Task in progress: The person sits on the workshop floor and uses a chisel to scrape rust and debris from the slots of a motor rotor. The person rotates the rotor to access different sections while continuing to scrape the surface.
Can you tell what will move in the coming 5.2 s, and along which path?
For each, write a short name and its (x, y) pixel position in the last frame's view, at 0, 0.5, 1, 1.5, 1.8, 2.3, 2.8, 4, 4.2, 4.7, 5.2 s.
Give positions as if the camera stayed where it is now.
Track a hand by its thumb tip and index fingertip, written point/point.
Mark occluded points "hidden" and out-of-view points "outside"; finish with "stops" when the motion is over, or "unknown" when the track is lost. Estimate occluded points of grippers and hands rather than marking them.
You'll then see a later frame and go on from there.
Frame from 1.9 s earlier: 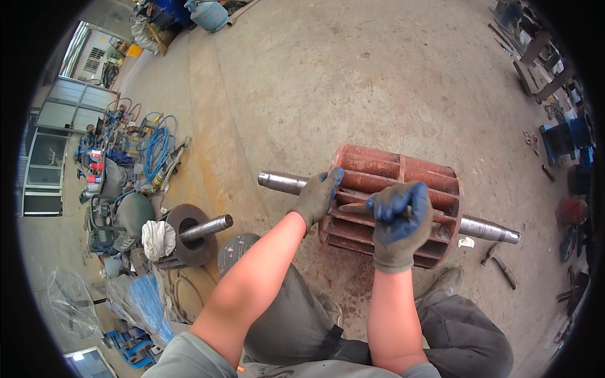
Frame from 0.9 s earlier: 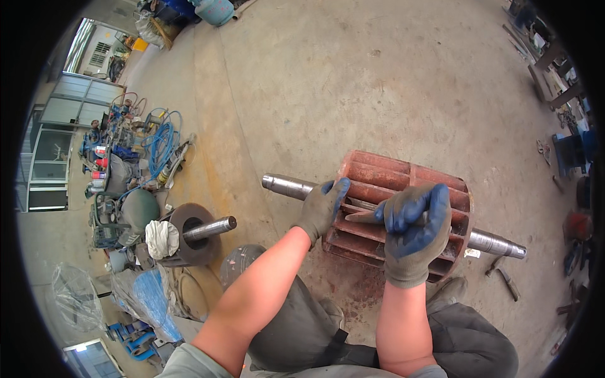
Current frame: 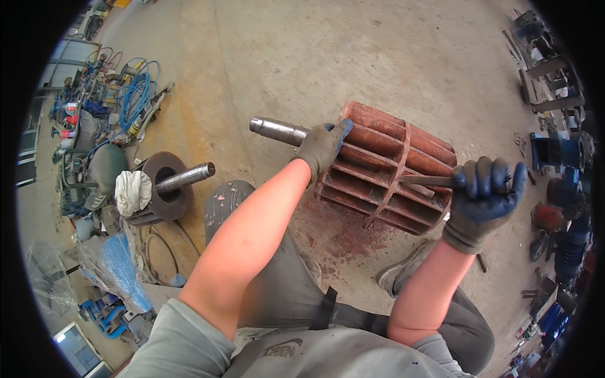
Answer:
rusty red slotted rotor with steel shaft: (386, 168) (392, 169) (393, 164) (391, 157) stops
dark steel chisel: (452, 182) (496, 205) (485, 198) (457, 167) (449, 170) (440, 169) (454, 168) (442, 174) (452, 172) (447, 172) (444, 169)
left hand: (350, 121)/(338, 143) (381, 153)/(367, 117) (387, 159)/(377, 131) (392, 132)/(374, 122) (392, 132)/(375, 124) (390, 135)/(374, 127) (385, 136)/(375, 126) (380, 143)/(374, 131) (381, 143)/(375, 131) (387, 144)/(374, 134) (387, 145)/(374, 133)
right hand: (525, 165)/(501, 193) (549, 171)/(521, 200) (541, 176)/(518, 199) (483, 134)/(465, 154) (477, 145)/(459, 166) (451, 140)/(438, 153) (467, 122)/(456, 146) (450, 126)/(440, 147) (455, 131)/(443, 151) (454, 133)/(447, 155) (445, 137)/(434, 158)

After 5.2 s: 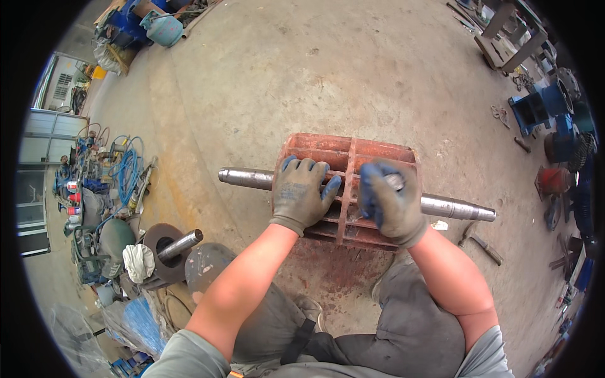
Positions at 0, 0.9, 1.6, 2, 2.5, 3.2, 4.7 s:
left hand: (337, 179)/(322, 171) (337, 181)/(323, 172) (336, 180)/(323, 171) (337, 181)/(323, 171) (338, 180)/(324, 169) (335, 179)/(323, 168) (332, 162)/(319, 161)
right hand: (367, 161)/(366, 187) (345, 176)/(353, 197) (363, 179)/(355, 192) (387, 166)/(379, 192) (351, 197)/(350, 198) (389, 173)/(382, 196) (410, 168)/(397, 180)

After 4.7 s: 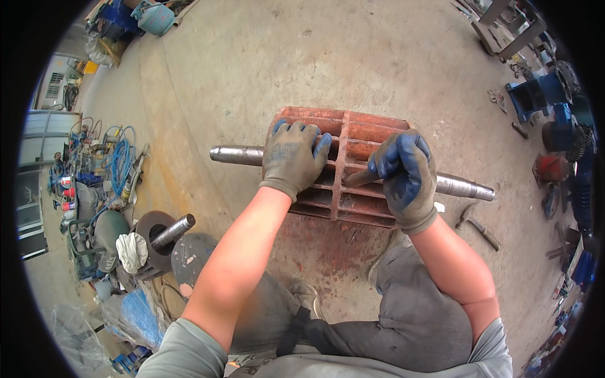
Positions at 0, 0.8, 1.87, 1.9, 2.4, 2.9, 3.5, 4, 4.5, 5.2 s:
rusty red slotted rotor with steel shaft: (340, 167) (344, 150) (341, 150) (342, 150) (341, 154) (341, 160) stops
dark steel chisel: (382, 172) (413, 136) (431, 149) (428, 147) (390, 157) (402, 177) (393, 166) (409, 178) (385, 183) (393, 179)
left hand: (326, 137)/(312, 137) (333, 96)/(320, 105) (331, 100)/(316, 107) (331, 100)/(317, 107) (328, 110)/(313, 118) (327, 125)/(313, 129) (329, 125)/(313, 129) (326, 127)/(312, 131) (327, 125)/(312, 130) (331, 125)/(316, 129)
right hand: (407, 138)/(394, 151) (466, 128)/(448, 143) (433, 142)/(415, 146) (436, 141)/(417, 146) (377, 160)/(378, 158) (384, 182)/(386, 170) (381, 159)/(375, 169) (390, 170)/(385, 167) (366, 189)/(366, 176) (367, 185)/(370, 172)

